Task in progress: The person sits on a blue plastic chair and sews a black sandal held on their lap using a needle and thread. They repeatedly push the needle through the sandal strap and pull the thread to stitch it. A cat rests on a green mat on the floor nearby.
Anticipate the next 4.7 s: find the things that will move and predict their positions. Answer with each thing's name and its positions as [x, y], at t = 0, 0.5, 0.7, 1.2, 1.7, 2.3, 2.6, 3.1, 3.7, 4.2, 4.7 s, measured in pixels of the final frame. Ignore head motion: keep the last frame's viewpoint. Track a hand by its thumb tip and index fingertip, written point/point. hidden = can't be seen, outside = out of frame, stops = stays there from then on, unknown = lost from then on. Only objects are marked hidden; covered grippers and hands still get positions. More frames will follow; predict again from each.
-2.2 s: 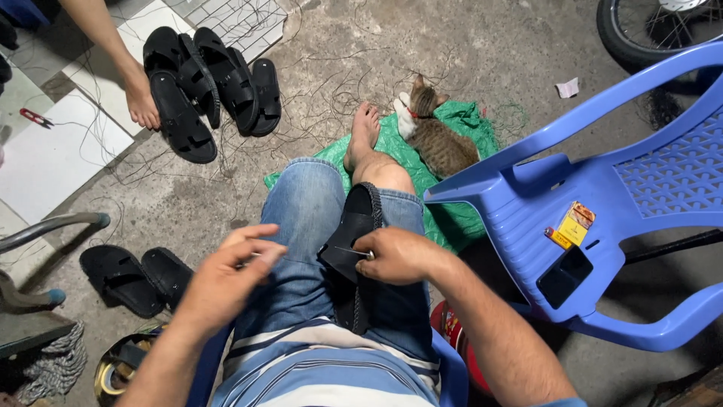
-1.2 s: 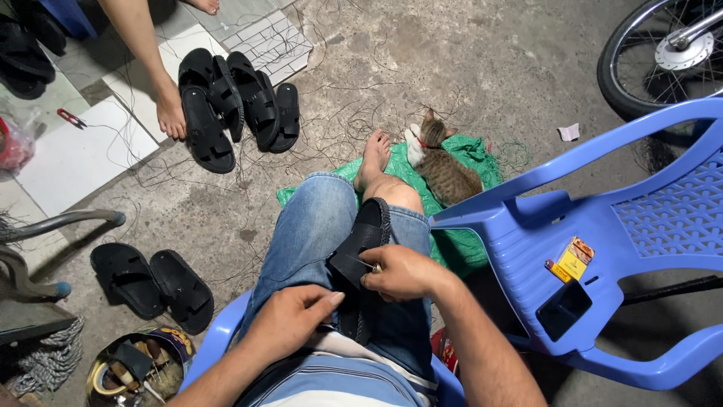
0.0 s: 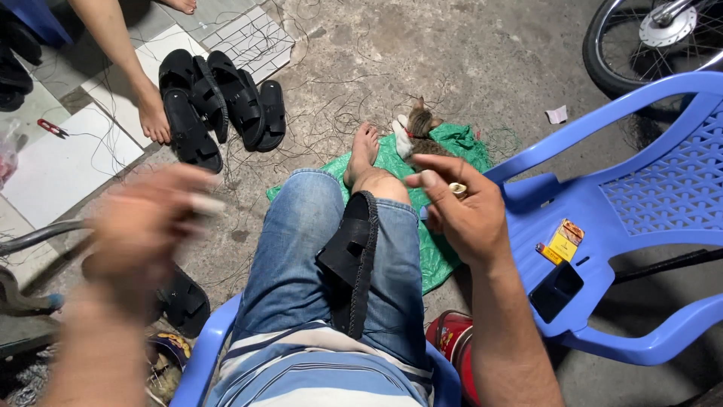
black slide sandal: [351, 262] [338, 265] [337, 262] [347, 261] [363, 266] stops
brass-handled sewing awl needle: [458, 189] [365, 210] [354, 215] [375, 214] [399, 223] [392, 278] [393, 275] [387, 269] [380, 261] stops
black sewing thread: [305, 226] [272, 238] [262, 241] [273, 249] [279, 256] [286, 265] [288, 263] [286, 262] [331, 258] [369, 254] [367, 253]
left hand: [198, 201]/[210, 195] [261, 262]/[255, 224] [333, 284]/[334, 250] [349, 287]/[350, 257] [364, 294]/[364, 265] [365, 286]/[365, 270] [366, 285]/[367, 272] [367, 282]/[369, 268] [350, 282]/[345, 279] [369, 262]/[372, 254] [363, 269]/[370, 249]
right hand: [415, 176]/[410, 161] [349, 221]/[355, 188] [339, 223]/[338, 188] [357, 225]/[356, 192] [389, 239]/[388, 209] [400, 287]/[383, 266] [403, 286]/[382, 266] [395, 282]/[379, 262] [386, 279]/[381, 259] stops

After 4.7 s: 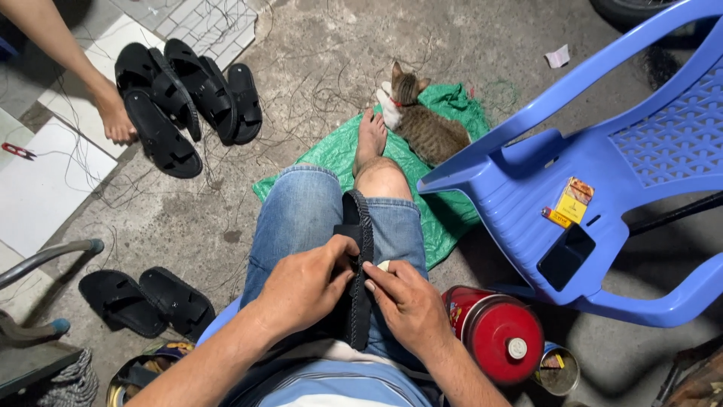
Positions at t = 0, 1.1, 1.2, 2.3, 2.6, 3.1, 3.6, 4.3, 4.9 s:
black slide sandal: [355, 268] [352, 270] [350, 272] [351, 275] [351, 275] [357, 281] [350, 265] [343, 279] [349, 275]
brass-handled sewing awl needle: [368, 269] [406, 276] [404, 279] [400, 299] [399, 305] [413, 290] [400, 279] [386, 276] [373, 273]
black sewing thread: [350, 260] [371, 270] [369, 273] [330, 279] [341, 295] [375, 286] [366, 268] [284, 268] hidden
left hand: [348, 278]/[353, 255] [330, 284]/[335, 253] [335, 294]/[338, 258] [317, 292]/[313, 289] [324, 310]/[319, 315] [342, 291]/[345, 264] [335, 270]/[347, 254] [92, 237]/[93, 234] [351, 289]/[344, 277]
right hand: [372, 285]/[366, 263] [386, 277]/[380, 279] [383, 279]/[375, 280] [407, 282]/[407, 267] [380, 300]/[378, 299] [382, 285]/[378, 282] [374, 272]/[369, 269] [428, 275]/[419, 236] [390, 288]/[363, 268]

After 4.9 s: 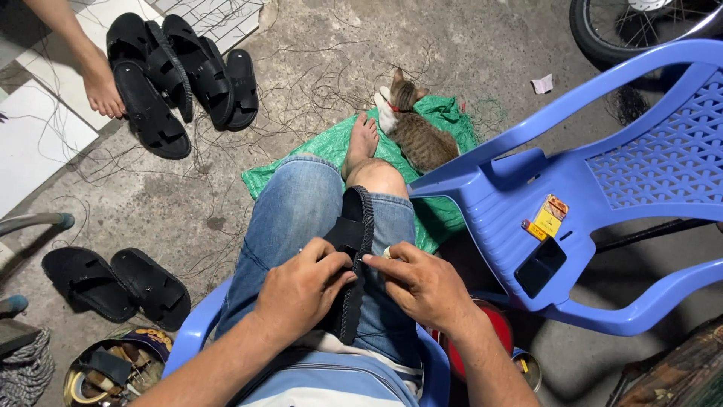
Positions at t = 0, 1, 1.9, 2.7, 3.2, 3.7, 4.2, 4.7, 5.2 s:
black slide sandal: [350, 262] [347, 257] [349, 254] [348, 254] [349, 250] [351, 223] [347, 257] stops
brass-handled sewing awl needle: [375, 262] [361, 252] [359, 251] [387, 260] [406, 266] [371, 263] [520, 260] [403, 259] [395, 264]
black sewing thread: hidden hidden [338, 240] [380, 250] [364, 254] [349, 258] [334, 261] [376, 260] [360, 254]
left hand: [353, 276]/[345, 264] [331, 274]/[326, 272] [332, 249]/[332, 234] [347, 252]/[345, 249] [332, 278]/[328, 256] [333, 264]/[336, 254] [317, 273]/[313, 277] [334, 323]/[343, 344] [335, 261]/[344, 250]
right hand: [389, 278]/[366, 256] [370, 275]/[359, 251] [368, 267]/[362, 246] [424, 278]/[400, 248] [380, 266]/[383, 265] [352, 261]/[344, 262] [499, 246]/[509, 227] [383, 256]/[385, 259] [375, 257]/[368, 251]

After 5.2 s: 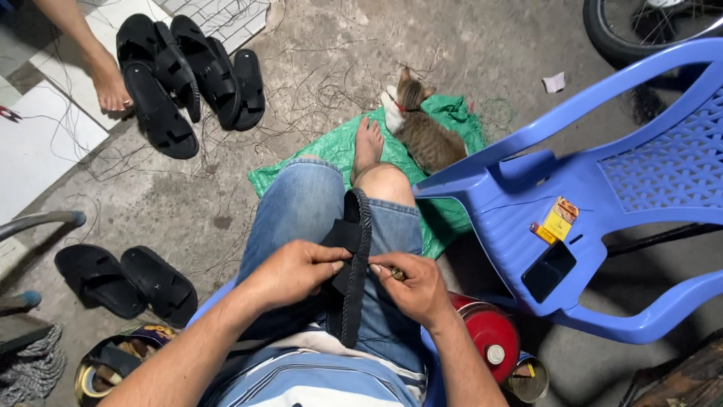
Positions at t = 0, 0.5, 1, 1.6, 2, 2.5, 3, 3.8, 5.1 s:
brass-handled sewing awl needle: [396, 272] hidden hidden [368, 259] [364, 256] [365, 252] hidden hidden hidden
black sewing thread: [361, 261] [385, 245] hidden hidden hidden hidden hidden hidden [354, 251]
left hand: [336, 268]/[346, 256] [179, 200]/[212, 199] [343, 278]/[333, 247] [360, 271]/[359, 262] [352, 273]/[357, 261] [329, 278]/[326, 262] [353, 263]/[338, 265] [350, 262]/[357, 254] [347, 262]/[352, 248]
right hand: [376, 265]/[369, 259] [433, 255]/[416, 231] [386, 280]/[363, 257] [380, 277]/[372, 254] [371, 266]/[367, 252] [373, 270]/[366, 250] [370, 273]/[365, 251] [371, 267]/[366, 248] [376, 275]/[361, 255]

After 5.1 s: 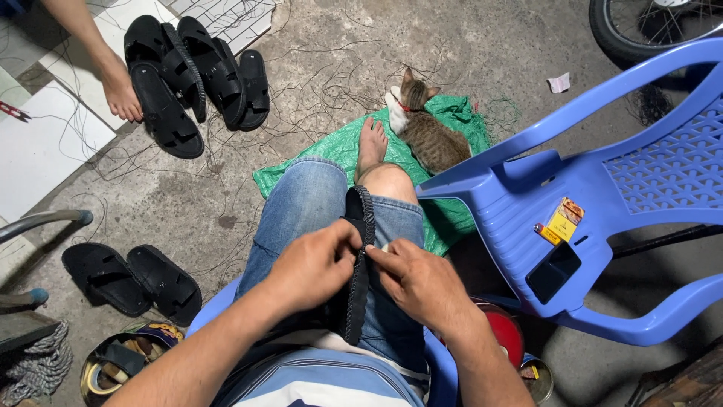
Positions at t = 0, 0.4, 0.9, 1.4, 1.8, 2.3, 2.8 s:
brass-handled sewing awl needle: hidden [409, 265] [390, 276] [517, 274] [600, 272] [403, 258] [404, 260]
black sewing thread: [357, 249] [373, 259] [367, 256] [361, 254] [427, 264] [354, 268] [379, 255]
left hand: [350, 260]/[355, 246] [339, 258]/[328, 247] [331, 284]/[332, 260] [336, 259]/[335, 264] [333, 265]/[318, 277] [326, 287]/[317, 293] [343, 273]/[338, 252]
right hand: [379, 272]/[364, 253] [385, 266]/[384, 256] [362, 275]/[354, 274] [397, 241]/[408, 248] [623, 267]/[614, 242] [387, 254]/[393, 253] [385, 257]/[383, 258]

